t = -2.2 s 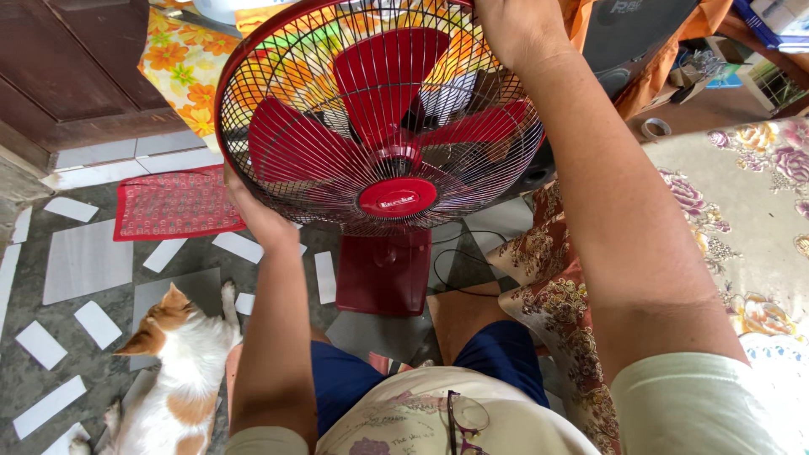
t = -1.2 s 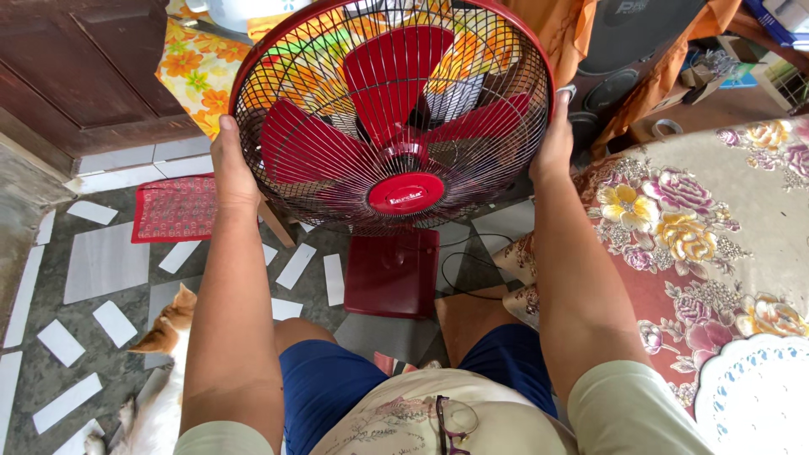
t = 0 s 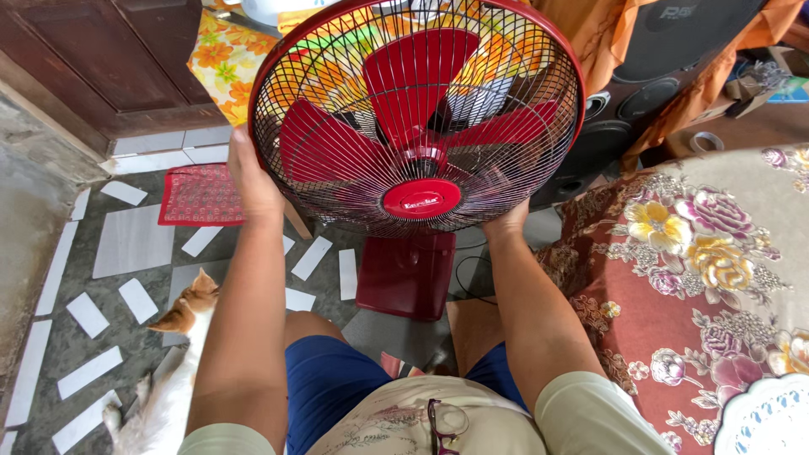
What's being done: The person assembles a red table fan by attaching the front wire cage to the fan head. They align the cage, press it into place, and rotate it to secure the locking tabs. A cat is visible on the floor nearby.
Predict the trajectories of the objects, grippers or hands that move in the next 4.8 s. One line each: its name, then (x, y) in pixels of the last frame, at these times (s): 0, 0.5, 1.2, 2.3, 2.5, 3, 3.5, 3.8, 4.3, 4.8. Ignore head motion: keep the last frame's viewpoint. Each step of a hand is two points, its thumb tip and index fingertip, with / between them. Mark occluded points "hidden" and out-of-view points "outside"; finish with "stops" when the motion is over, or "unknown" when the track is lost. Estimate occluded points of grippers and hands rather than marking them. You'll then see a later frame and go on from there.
red-rimmed wire fan cage: (416, 119) (419, 125) (426, 132) (428, 137) (430, 138) (435, 141) (424, 137) stops
red electric fan: (420, 155) (420, 164) (426, 175) (429, 178) (430, 180) (433, 185) (426, 177) (425, 172) stops
left hand: (237, 137)/(261, 122) (333, 204)/(353, 192) (362, 206)/(373, 197) (351, 201)/(363, 187) stops
right hand: (527, 174)/(501, 162) (495, 187)/(473, 174) (493, 199)/(470, 184) (465, 211)/(445, 201) (462, 212)/(440, 201) (451, 209)/(429, 201) (451, 215)/(439, 215) (448, 219)/(443, 216) (440, 229)/(439, 222) (425, 236)/(424, 226)

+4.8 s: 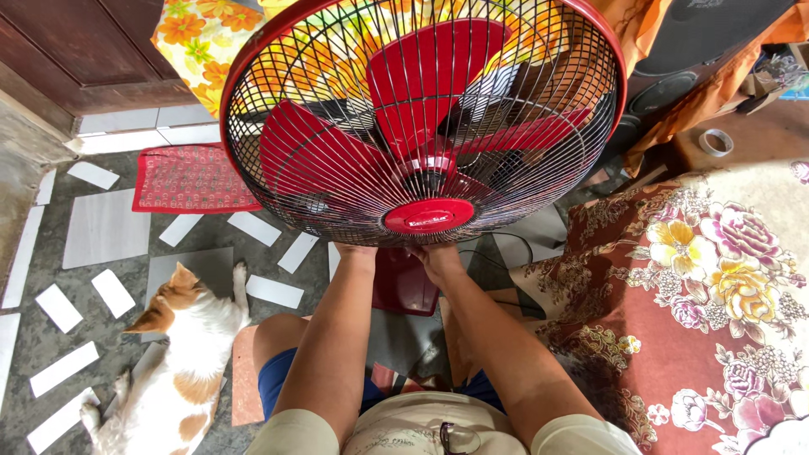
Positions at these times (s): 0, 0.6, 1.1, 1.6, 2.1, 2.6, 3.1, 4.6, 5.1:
red-rimmed wire fan cage: (423, 123) (419, 125) (414, 107) (416, 93) (418, 97) (419, 100) (420, 104) stops
red electric fan: (427, 166) (420, 170) (417, 153) (419, 137) (419, 140) (421, 143) (422, 147) (419, 146) (421, 152)
left hand: (337, 198)/(350, 183) (338, 197)/(348, 185) (144, 55)/(160, 41) outside outside unknown
right hand: (420, 235)/(420, 224) (417, 229)/(415, 223) (406, 262)/(402, 250) (454, 141)/(435, 103) outside unknown

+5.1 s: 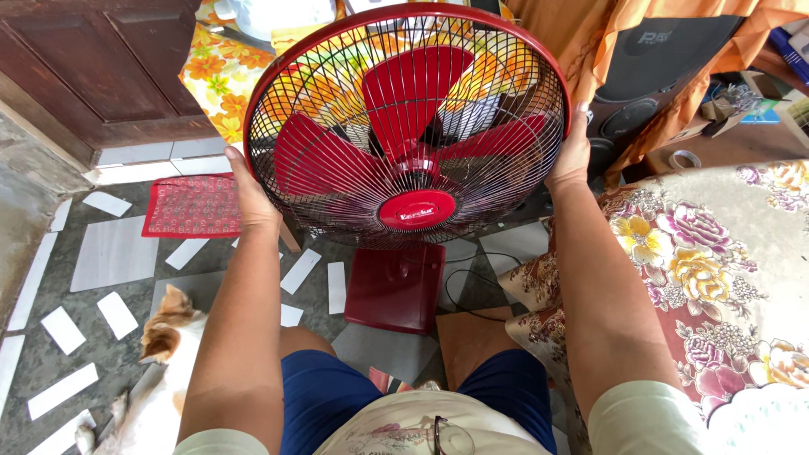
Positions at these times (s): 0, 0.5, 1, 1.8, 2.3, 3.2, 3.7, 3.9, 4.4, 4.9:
left hand: (224, 151)/(261, 136) (242, 177)/(272, 156) (255, 177)/(282, 157) (252, 180)/(280, 157) (254, 176)/(284, 157) (244, 24)/outside (384, 1)/(364, 5) (389, 0)/(360, 13) (385, 2)/(362, 9) (285, 49)/(289, 49)
right hand: (589, 103)/(553, 100) (574, 137)/(541, 129) (556, 142)/(531, 132) (530, 171)/(506, 160) (526, 175)/(503, 163) outside/(579, 6) outside outside outside (375, 10)/outside

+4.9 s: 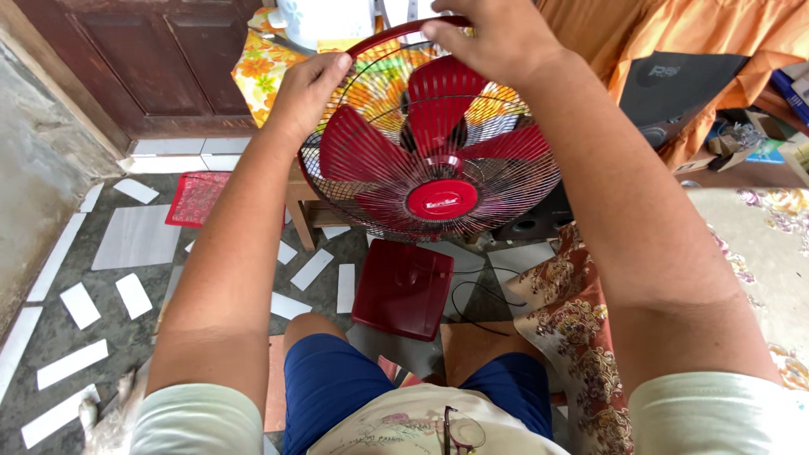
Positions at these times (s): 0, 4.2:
left hand: (345, 58)/(344, 59) outside

